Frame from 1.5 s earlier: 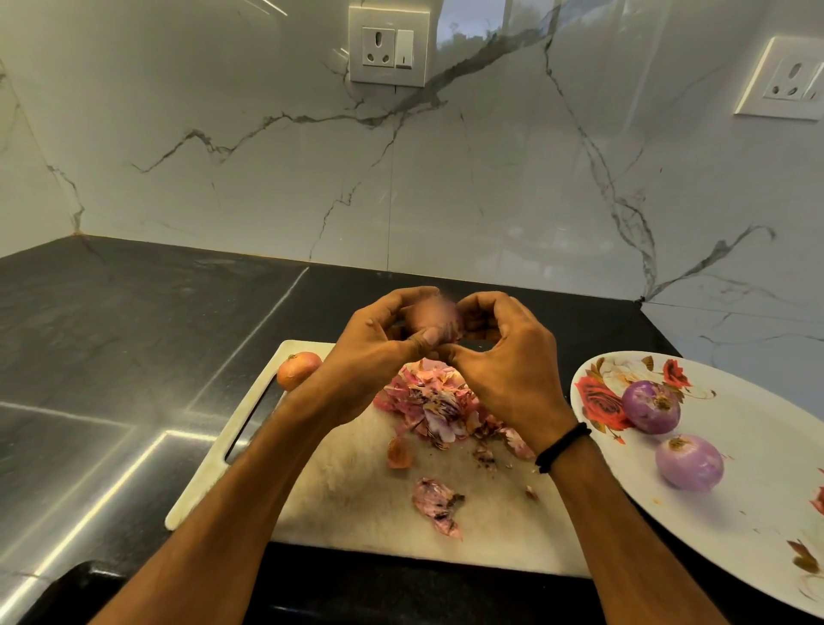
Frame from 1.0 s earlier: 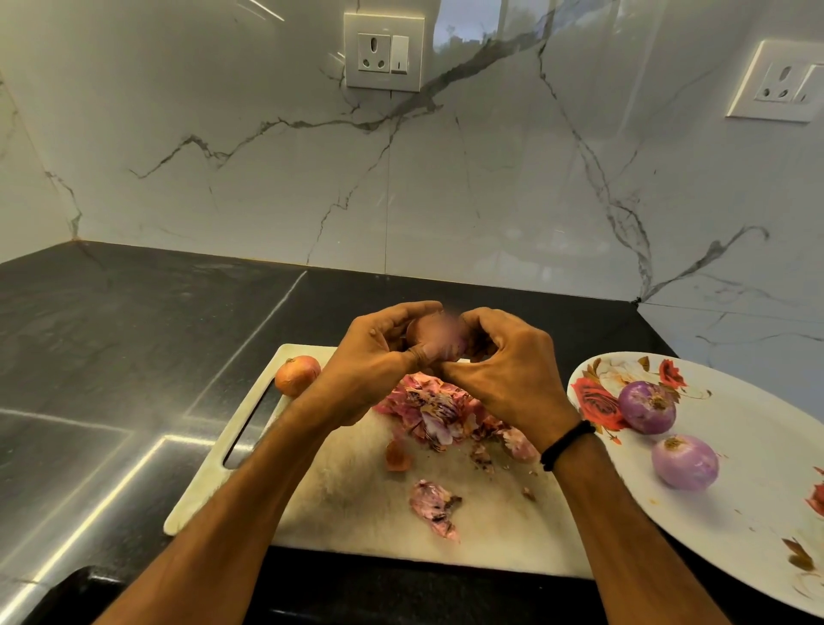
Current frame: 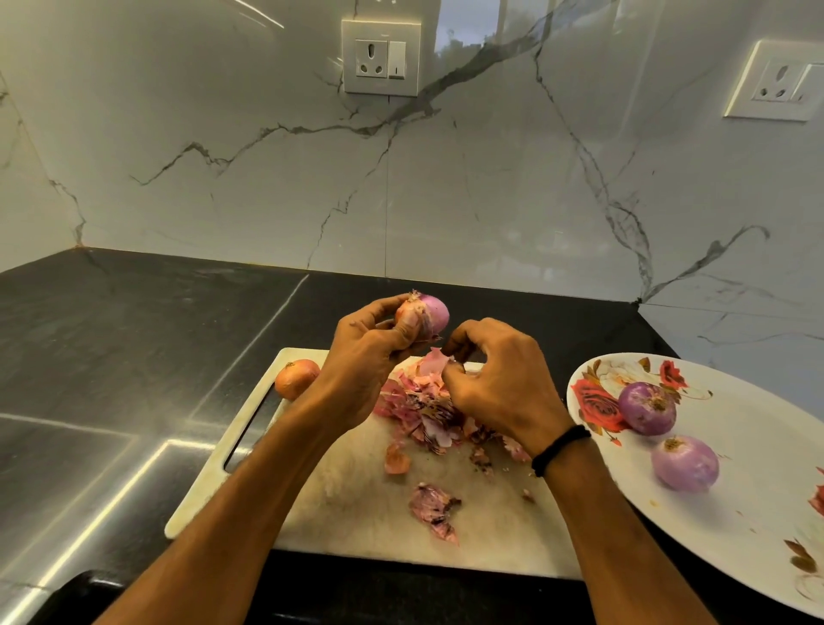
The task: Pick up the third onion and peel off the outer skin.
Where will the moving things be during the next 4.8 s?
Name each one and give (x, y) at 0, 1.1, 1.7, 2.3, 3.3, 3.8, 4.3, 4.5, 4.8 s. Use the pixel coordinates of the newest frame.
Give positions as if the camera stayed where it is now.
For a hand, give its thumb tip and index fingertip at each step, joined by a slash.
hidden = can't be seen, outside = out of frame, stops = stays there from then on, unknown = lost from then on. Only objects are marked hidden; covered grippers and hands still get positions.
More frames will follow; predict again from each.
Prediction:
small red onion: (424, 316) (433, 331) (431, 336) (432, 321) (426, 316) (428, 326) (421, 317) (414, 307) (417, 310)
left hand: (418, 322)/(418, 299) (422, 346)/(430, 308) (422, 340)/(431, 314) (407, 323)/(428, 315) (413, 333)/(416, 298) (429, 342)/(433, 299) (421, 330)/(420, 292) (409, 317)/(410, 286) (397, 317)/(410, 290)
right hand: (438, 363)/(445, 352) (421, 355)/(449, 321) (424, 356)/(444, 344) (445, 336)/(460, 332) (438, 339)/(449, 299) (430, 350)/(449, 311) (433, 346)/(445, 339) (438, 349)/(453, 345) (430, 343)/(453, 340)

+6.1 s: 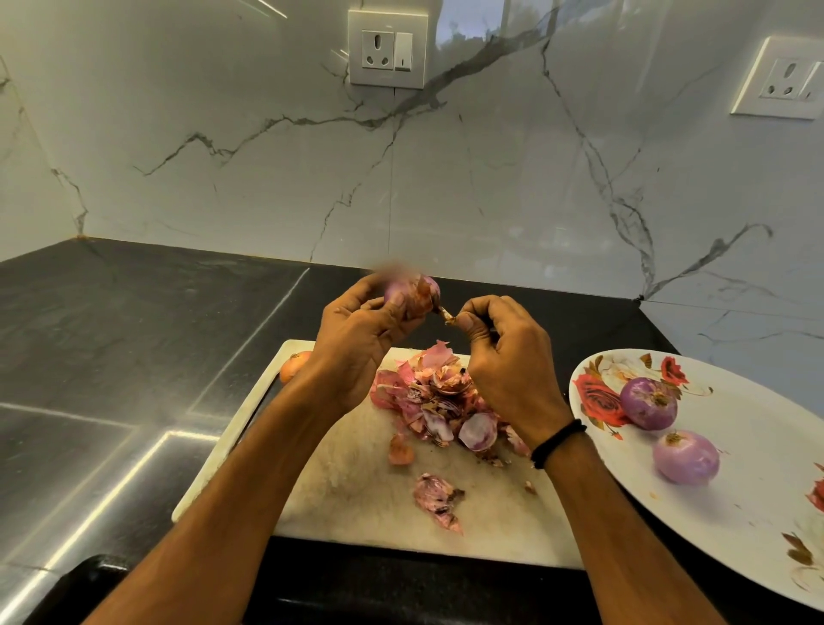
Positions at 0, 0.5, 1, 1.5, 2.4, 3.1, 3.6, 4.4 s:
small red onion: (412, 296) (430, 305) (413, 289) (411, 287) (408, 290) (429, 308) stops
left hand: (401, 304)/(406, 274) (422, 310)/(424, 281) (390, 288)/(405, 277) (385, 284)/(402, 276) (391, 287)/(400, 272) (431, 331)/(432, 286) (441, 343)/(435, 284) (438, 337)/(432, 283)
right hand: (464, 319)/(462, 322) (447, 317)/(461, 284) (459, 319)/(461, 316) (443, 325)/(456, 341) (455, 314)/(465, 333) (454, 317)/(459, 301) stops

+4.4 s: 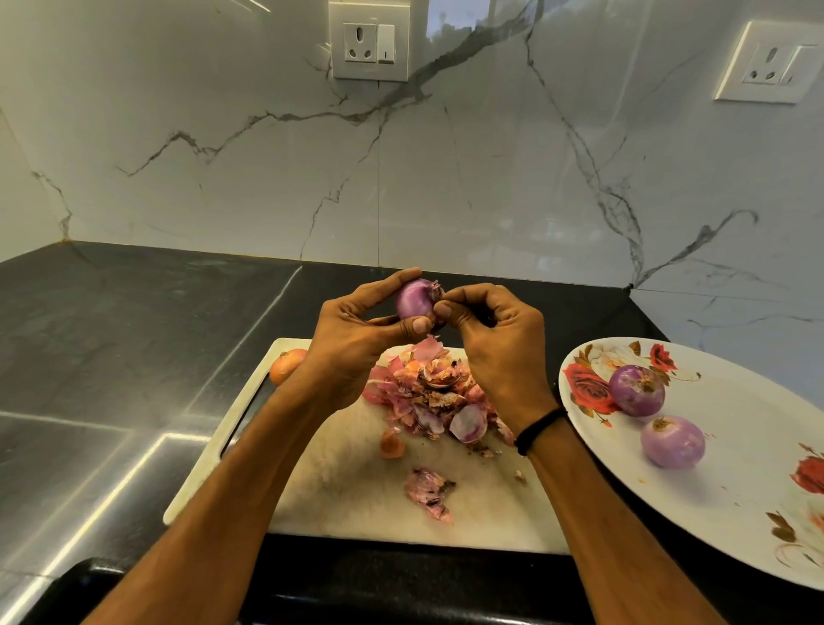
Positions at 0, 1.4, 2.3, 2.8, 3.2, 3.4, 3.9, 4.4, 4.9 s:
small red onion: (420, 302) (427, 298) (413, 314) (414, 314) (401, 303) (393, 292) (411, 297) (429, 313) (430, 303)
left hand: (426, 331)/(419, 278) (421, 313)/(420, 274) (389, 289)/(418, 287) (387, 290)/(418, 289) (376, 285)/(405, 283) (364, 279)/(389, 274) (388, 293)/(404, 271) (420, 311)/(425, 284) (408, 304)/(423, 280)
right hand: (444, 307)/(448, 293) (463, 288)/(467, 278) (408, 346)/(424, 293) (409, 341)/(431, 305) (425, 328)/(427, 301) (417, 332)/(423, 323) (445, 299)/(448, 290) (452, 295)/(456, 291) (468, 290)/(462, 282)

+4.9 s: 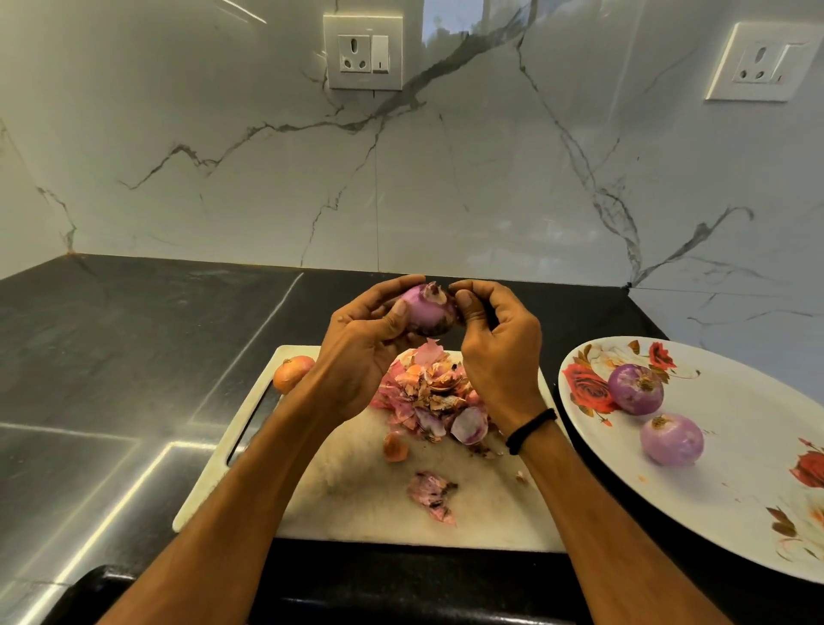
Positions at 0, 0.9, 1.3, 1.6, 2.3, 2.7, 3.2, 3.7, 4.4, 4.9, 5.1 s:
right hand: (465, 295)/(459, 287) (466, 296)/(458, 295) (493, 286)/(484, 282) (444, 306)/(450, 289) (437, 319)/(442, 306) (451, 307)/(448, 293) (442, 310)/(444, 298) (443, 314)/(442, 304) (409, 337)/(435, 301) (407, 340)/(436, 308) (405, 343)/(439, 310)

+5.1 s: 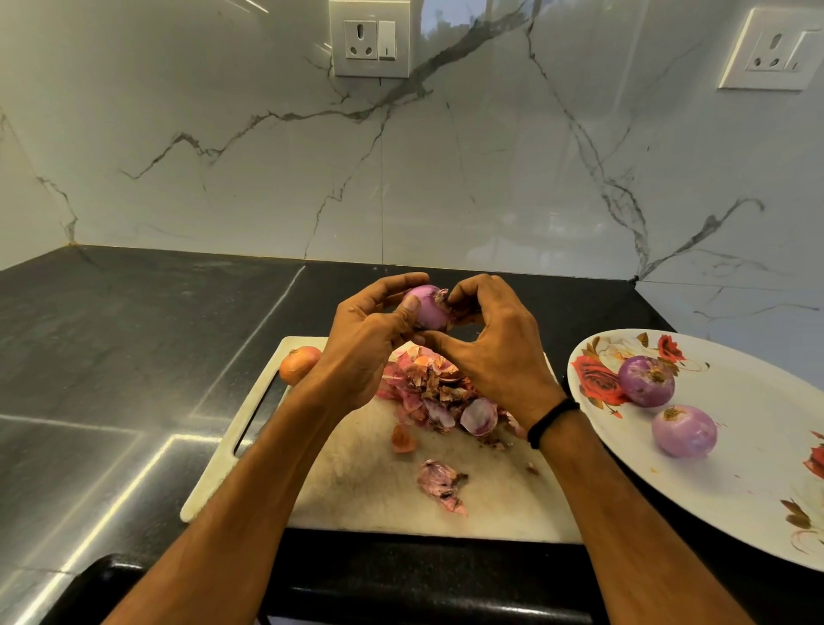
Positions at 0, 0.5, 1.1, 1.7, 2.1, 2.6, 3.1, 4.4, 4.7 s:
left hand: (412, 303)/(422, 279) (402, 299)/(414, 278) (405, 298)/(416, 279) (399, 286)/(412, 278) (393, 285)/(423, 289) (398, 290)/(425, 283) (398, 290)/(422, 285) (385, 264)/(418, 310) (395, 265)/(404, 323)
right hand: (415, 333)/(449, 300) (428, 313)/(455, 308) (450, 301)/(455, 287) (439, 308)/(451, 276) (423, 325)/(449, 286) (425, 329)/(446, 292) (433, 332)/(446, 315) (431, 333)/(444, 268) (406, 353)/(421, 271)

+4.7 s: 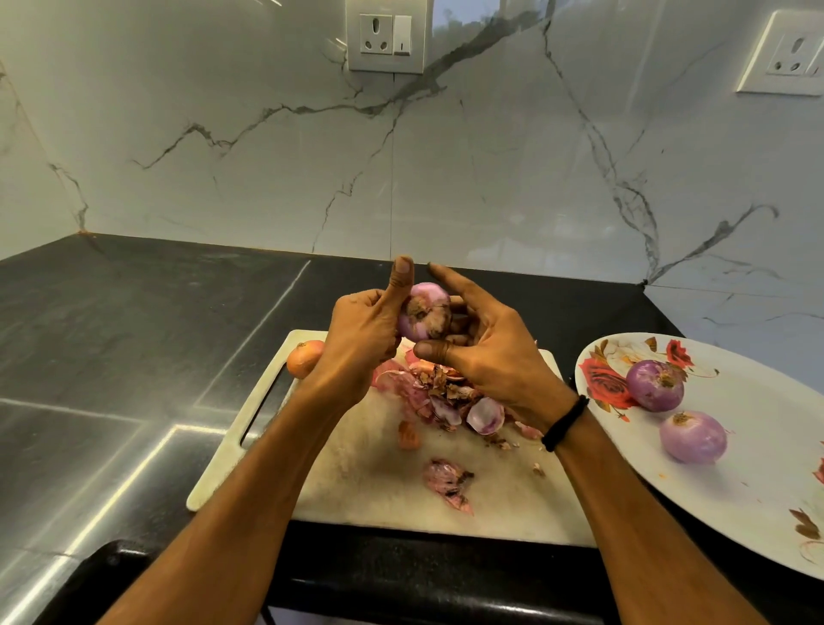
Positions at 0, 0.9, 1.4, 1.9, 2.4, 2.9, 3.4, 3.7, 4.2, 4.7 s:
small red onion: (424, 311) (446, 303) (442, 305) (449, 301) (450, 312) (449, 305) (449, 312) (447, 306) (454, 308) (454, 291)
left hand: (406, 261)/(412, 319) (419, 291)/(424, 277) (402, 286)/(417, 294) (430, 292)/(431, 267) (430, 302)/(430, 296) (410, 288)/(429, 290) (432, 300)/(433, 285) (404, 284)/(419, 289) (429, 298)/(433, 285) (426, 283)/(437, 275)
right hand: (415, 350)/(432, 267) (427, 341)/(450, 269) (426, 339)/(445, 277) (428, 338)/(454, 271) (429, 347)/(452, 277) (432, 336)/(451, 284) (426, 345)/(450, 279) (427, 337)/(450, 275) (435, 334)/(452, 282) (446, 314)/(445, 273)

